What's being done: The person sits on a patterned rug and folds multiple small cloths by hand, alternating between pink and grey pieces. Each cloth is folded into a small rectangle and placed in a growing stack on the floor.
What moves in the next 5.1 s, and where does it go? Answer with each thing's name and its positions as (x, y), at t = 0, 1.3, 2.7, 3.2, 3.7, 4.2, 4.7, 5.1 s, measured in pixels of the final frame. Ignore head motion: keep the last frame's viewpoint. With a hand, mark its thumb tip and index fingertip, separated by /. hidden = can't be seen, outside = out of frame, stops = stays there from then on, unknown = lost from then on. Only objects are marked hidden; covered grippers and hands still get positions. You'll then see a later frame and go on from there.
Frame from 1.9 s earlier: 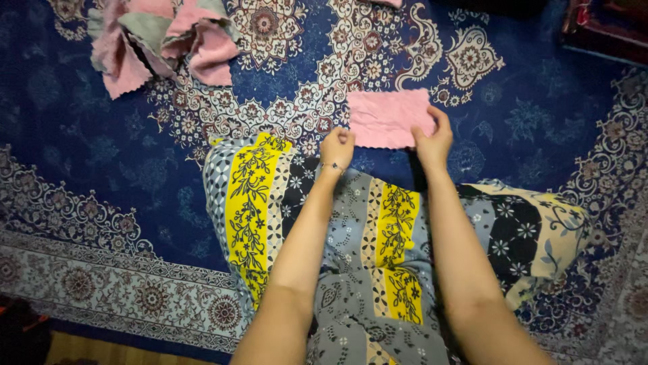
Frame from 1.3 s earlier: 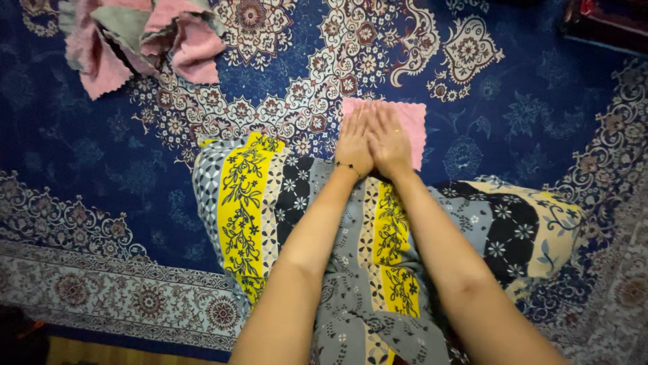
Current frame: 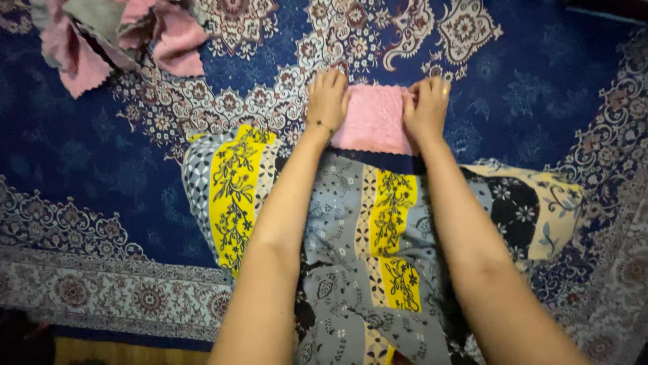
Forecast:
pink and grey cloth: (375, 119) (381, 121) (389, 122) (386, 119) (380, 127) (389, 130) (370, 131) (372, 130)
left hand: (349, 95)/(343, 85) (345, 109)/(338, 106) (374, 135)/(378, 112) (380, 140)/(385, 113) (359, 133)/(335, 101) (392, 167)/(390, 139) (361, 135)/(354, 132) (361, 133)/(351, 130)
right hand: (405, 96)/(412, 95) (420, 110)/(421, 107) (367, 132)/(377, 101) (384, 122)/(399, 97) (422, 119)/(448, 98) (417, 133)/(425, 138) (372, 155)/(375, 138) (371, 155)/(377, 123)

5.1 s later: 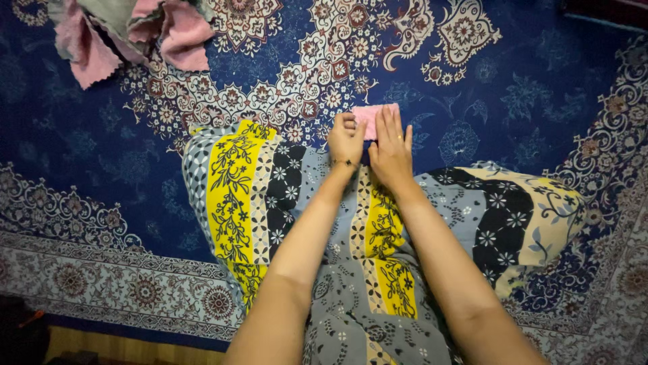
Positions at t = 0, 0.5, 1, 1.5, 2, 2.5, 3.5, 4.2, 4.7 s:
pink and grey cloth: (375, 121) (377, 117) (384, 116) (377, 118) (381, 116) (383, 37) outside outside outside
left hand: (364, 123)/(354, 120) (364, 140)/(361, 111) (385, 135)/(388, 113) (378, 141)/(374, 111) (368, 144)/(354, 109) (369, 49)/(361, 43) outside outside (352, 110)/(347, 71)
right hand: (373, 146)/(380, 113) (370, 144)/(381, 108) (414, 119)/(423, 96) (376, 130)/(382, 103) (391, 119)/(405, 115) (401, 45)/(408, 41) outside outside (377, 94)/(380, 71)

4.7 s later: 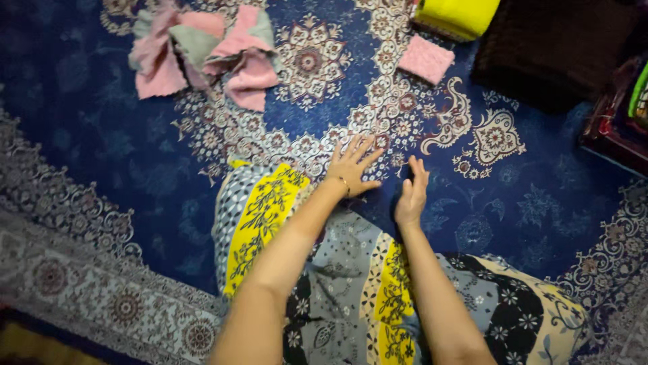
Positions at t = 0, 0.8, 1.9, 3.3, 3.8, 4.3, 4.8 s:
pink and grey cloth: (251, 81) (279, 87) (402, 180) (414, 180) (424, 154) (413, 181) (411, 177)
left hand: (379, 185)/(381, 150) (294, 114)/(294, 112) (385, 176)/(378, 168) (391, 152)/(393, 125) (402, 120)/(394, 120) (376, 187)/(374, 183) (380, 162)/(373, 157)
right hand: (407, 178)/(413, 158) (405, 182)/(411, 168) (423, 183)/(429, 177) (442, 174)/(465, 158) (466, 153)/(470, 142) (436, 212)/(439, 206) (445, 177)/(450, 176)

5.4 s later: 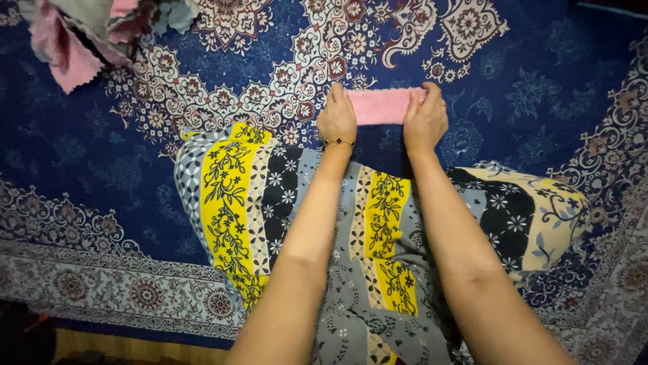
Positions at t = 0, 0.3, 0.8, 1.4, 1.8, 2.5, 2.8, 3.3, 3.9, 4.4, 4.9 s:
pink and grey cloth: (382, 106) (378, 107) (383, 110) (379, 106) (390, 111) (362, 114) (364, 113) (357, 118) (366, 115) (361, 107) outside
left hand: (347, 89)/(339, 87) (344, 107)/(337, 96) (368, 132)/(375, 107) (372, 141)/(363, 102) (377, 148)/(368, 121) (351, 118)/(346, 115) (352, 116)/(345, 114) (381, 139)/(358, 104) (368, 147)/(336, 115) (340, 119)/(326, 110) outside
right hand: (413, 91)/(426, 83) (414, 93)/(441, 71) (368, 118)/(382, 86) (418, 107)/(449, 103) (415, 113)/(431, 106) (378, 122)/(376, 99) (358, 132)/(362, 100) (356, 140)/(363, 103) (385, 124)/(394, 110) (382, 112)/(384, 108) outside

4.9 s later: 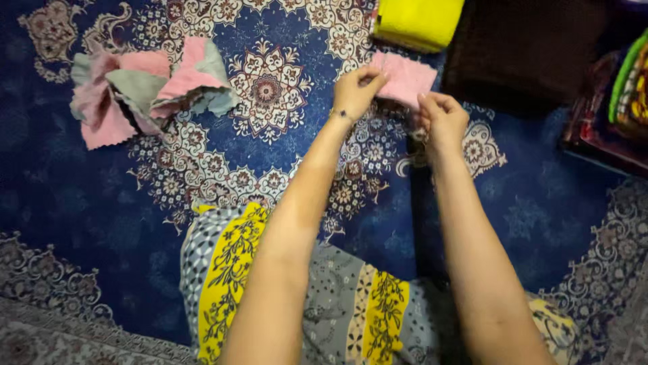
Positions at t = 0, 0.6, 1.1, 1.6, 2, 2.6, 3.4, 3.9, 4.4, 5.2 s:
pink and grey cloth: (404, 79) (402, 59) (394, 60) (381, 78) (381, 78) (381, 78) (381, 78) hidden hidden hidden
pink and grey cloth: (190, 74) (190, 74) (190, 74) (190, 74) (203, 70) (327, 152) (367, 211) (386, 213) (393, 209) (384, 213)
left hand: (386, 78)/(380, 75) (392, 63)/(387, 37) (404, 82)/(404, 47) (337, 132)/(329, 100) (213, 83)/(208, 76) (311, 194)/(292, 170) (343, 230)/(333, 213) (346, 217)/(338, 215) (367, 223)/(365, 210) (352, 229)/(340, 220)
right hand: (423, 97)/(426, 99) (411, 74)/(428, 65) (413, 69)/(416, 47) (383, 179)/(400, 154) (353, 203)/(365, 179) (357, 214)/(367, 195) (392, 206)/(397, 200) (422, 228)/(430, 219) (418, 207)/(426, 209) (419, 223)/(436, 215)

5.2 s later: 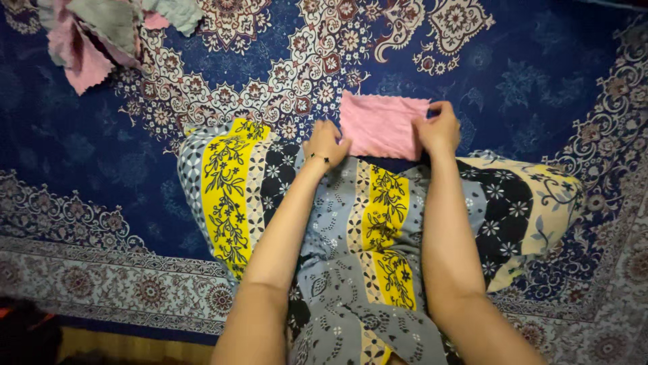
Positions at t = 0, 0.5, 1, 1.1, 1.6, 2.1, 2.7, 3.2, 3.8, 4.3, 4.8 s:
pink and grey cloth: (383, 126) (385, 90) (379, 127) (380, 125) (380, 116) (383, 115) (383, 115) (384, 117) (382, 114) (379, 113) (362, 110)
left hand: (348, 138)/(336, 132) (350, 70)/(347, 64) (340, 143)/(342, 141) (342, 142)/(341, 138) (347, 109)/(339, 102) (351, 103)/(344, 101) (351, 109)/(333, 98) (372, 137)/(377, 115) (355, 118)/(335, 88) (377, 145)/(377, 125) (355, 113)/(353, 115)
right hand: (416, 122)/(433, 112) (432, 78)/(438, 73) (412, 153)/(416, 148) (414, 145)/(421, 141) (420, 111)/(425, 111) (418, 109)/(427, 109) (421, 106)/(438, 99) (372, 128)/(381, 101) (414, 117)/(435, 95) (406, 116)/(422, 109) (369, 125)/(375, 107)

